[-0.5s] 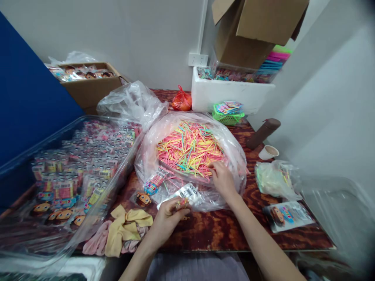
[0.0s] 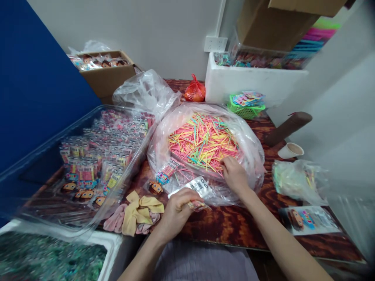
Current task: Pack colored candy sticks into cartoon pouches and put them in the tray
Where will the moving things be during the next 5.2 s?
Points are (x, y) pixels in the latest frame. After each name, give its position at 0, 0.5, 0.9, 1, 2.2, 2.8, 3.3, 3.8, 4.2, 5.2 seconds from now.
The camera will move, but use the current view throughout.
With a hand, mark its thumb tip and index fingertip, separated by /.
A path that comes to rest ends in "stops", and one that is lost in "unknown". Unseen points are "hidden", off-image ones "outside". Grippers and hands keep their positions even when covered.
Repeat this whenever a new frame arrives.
cartoon pouch: (195, 205) (202, 202) (197, 201) (197, 199) (160, 174) (161, 173) (157, 181) stops
cartoon pouch: (190, 189) (190, 189) (190, 189) (190, 189) (190, 189) (190, 189) (190, 189) (190, 189) (196, 191) (191, 197)
bunch of yellow and pink candy sticks: (196, 205) (203, 202) (198, 197) (197, 196) hidden hidden hidden hidden hidden hidden
few pink candy sticks: (223, 162) (218, 195) (199, 198) hidden hidden hidden hidden hidden hidden hidden
bunch of pink and yellow candy sticks: hidden hidden hidden hidden hidden (233, 149) (227, 178) (228, 184) (229, 184) (224, 185)
left hand: (199, 203)/(205, 205) (205, 203)/(209, 207) (202, 203)/(199, 210) (201, 203)/(200, 207) (160, 166)/(151, 160) (169, 170)/(164, 160) (230, 187)/(227, 165) (199, 187)/(194, 175) (195, 185)/(191, 183) (192, 186)/(194, 188)
right hand: (223, 165)/(219, 167) (224, 197)/(228, 188) (205, 198)/(199, 199) (205, 196)/(198, 195) (223, 164)/(221, 163) (231, 149)/(232, 153) (225, 181)/(218, 176) (227, 186)/(223, 189) (227, 184)/(222, 187) (222, 185)/(219, 187)

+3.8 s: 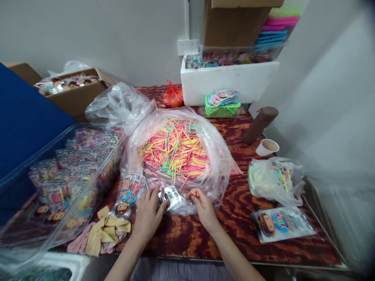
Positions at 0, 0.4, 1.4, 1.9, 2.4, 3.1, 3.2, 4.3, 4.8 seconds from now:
cartoon pouch: (166, 198) (166, 203) (158, 210) (155, 212) (151, 216) (159, 220) (160, 220) (159, 221) (153, 214)
bunch of pink and yellow candy sticks: (195, 194) (195, 194) (192, 193) (193, 193) (185, 175) (177, 181) (172, 184) (164, 202) (152, 210)
left hand: (165, 199)/(162, 186) (162, 198)/(159, 196) (153, 201)/(157, 202) (147, 203)/(147, 206) (141, 204)/(145, 208) (154, 209)/(154, 222) (156, 209)/(155, 222) (155, 213)/(160, 208) (145, 207)/(149, 206)
right hand: (192, 196)/(188, 199) (192, 194)/(188, 197) (187, 195)/(185, 197) (188, 195)/(187, 196) (185, 179)/(182, 183) (170, 177)/(172, 172) (165, 179)/(167, 178) (156, 209)/(162, 186) (147, 216)/(141, 219)

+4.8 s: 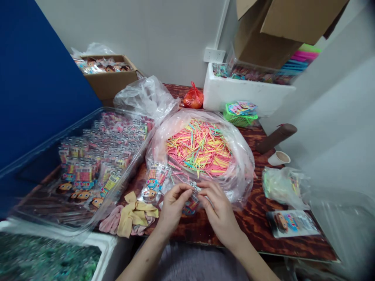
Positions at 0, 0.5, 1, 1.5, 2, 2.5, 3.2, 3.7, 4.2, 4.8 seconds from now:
cartoon pouch: (192, 200) (156, 184) (157, 178) (159, 180) (154, 186) stops
cartoon pouch: hidden (192, 194) (192, 194) (192, 194) (192, 194) (192, 194) (199, 195) (197, 194) (189, 189) (181, 201)
bunch of pink and yellow candy sticks: (195, 195) (158, 178) (158, 175) (157, 176) stops
bunch of pink candy sticks: hidden hidden hidden (229, 158) (207, 181) (216, 188) (218, 195) (217, 194) (216, 192) (211, 164)
left hand: (191, 191)/(192, 191) (155, 171)/(154, 171) (152, 170)/(149, 165) (168, 173)/(166, 168) (205, 168)/(206, 163) (191, 183)/(193, 179) (186, 191)/(186, 193) (181, 186)/(182, 187) (178, 182)/(175, 187) (182, 192)/(182, 196)
right hand: (200, 198)/(195, 200) (221, 169)/(218, 170) (220, 172)/(217, 171) (225, 158)/(226, 162) (208, 186)/(208, 188) (212, 189)/(211, 191) (213, 194)/(209, 192) (213, 194)/(209, 192) (214, 191)/(210, 192) (209, 168)/(204, 169)

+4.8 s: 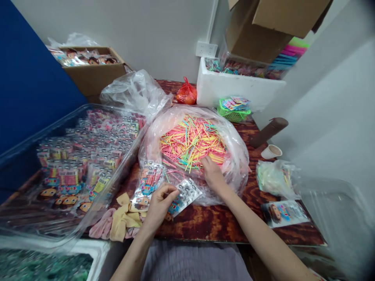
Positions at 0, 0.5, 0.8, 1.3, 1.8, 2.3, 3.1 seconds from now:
cartoon pouch: (176, 201) (175, 201) (179, 198) (187, 199) (189, 202) (186, 197) (148, 184)
bunch of pink candy sticks: (206, 160) (208, 160) (215, 159) (210, 172) (201, 172) (190, 186) (152, 176)
left hand: (178, 191)/(178, 194) (179, 190)/(180, 193) (180, 185)/(178, 195) (183, 190)/(184, 193) (187, 191)/(189, 194) (183, 190)/(186, 187) (146, 171)/(147, 172)
right hand: (204, 165)/(200, 166) (208, 163)/(206, 164) (210, 161)/(210, 163) (211, 166)/(208, 167) (201, 166)/(197, 169) (195, 183)/(192, 171) (195, 190)/(191, 190)

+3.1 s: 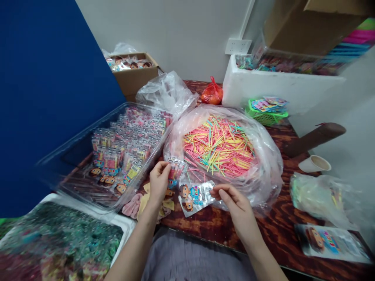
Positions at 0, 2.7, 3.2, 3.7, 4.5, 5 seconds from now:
cartoon pouch: (196, 197) (196, 197) (196, 197) (196, 197) (204, 194) (203, 196)
bunch of mostly yellow candy sticks: hidden (244, 153) (256, 160) (240, 186) stops
yellow cloth: (146, 203) hidden hidden (160, 199) stops
right hand: (220, 190)/(214, 190) (243, 157)/(241, 160) (250, 162)/(246, 161) (237, 186)/(233, 187) stops

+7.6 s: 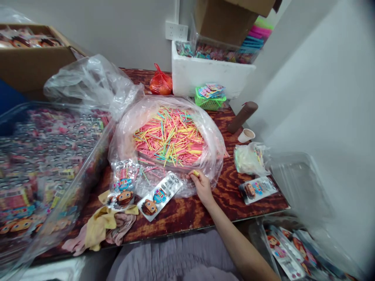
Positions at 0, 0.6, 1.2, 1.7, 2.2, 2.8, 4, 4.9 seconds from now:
cartoon pouch: hidden hidden (109, 187) (156, 204) (163, 204) (161, 203) (126, 185) (127, 184)
bunch of mostly yellow candy sticks: (195, 173) (199, 160) (175, 159) (197, 159) (174, 169) (167, 182) (119, 176) (122, 176)
right hand: (192, 175)/(190, 177) (196, 163)/(195, 165) (175, 163)/(175, 165) (192, 158)/(191, 157) (175, 161)/(174, 163) (162, 180)/(160, 182) (164, 161)/(153, 159) (167, 159)/(159, 156)

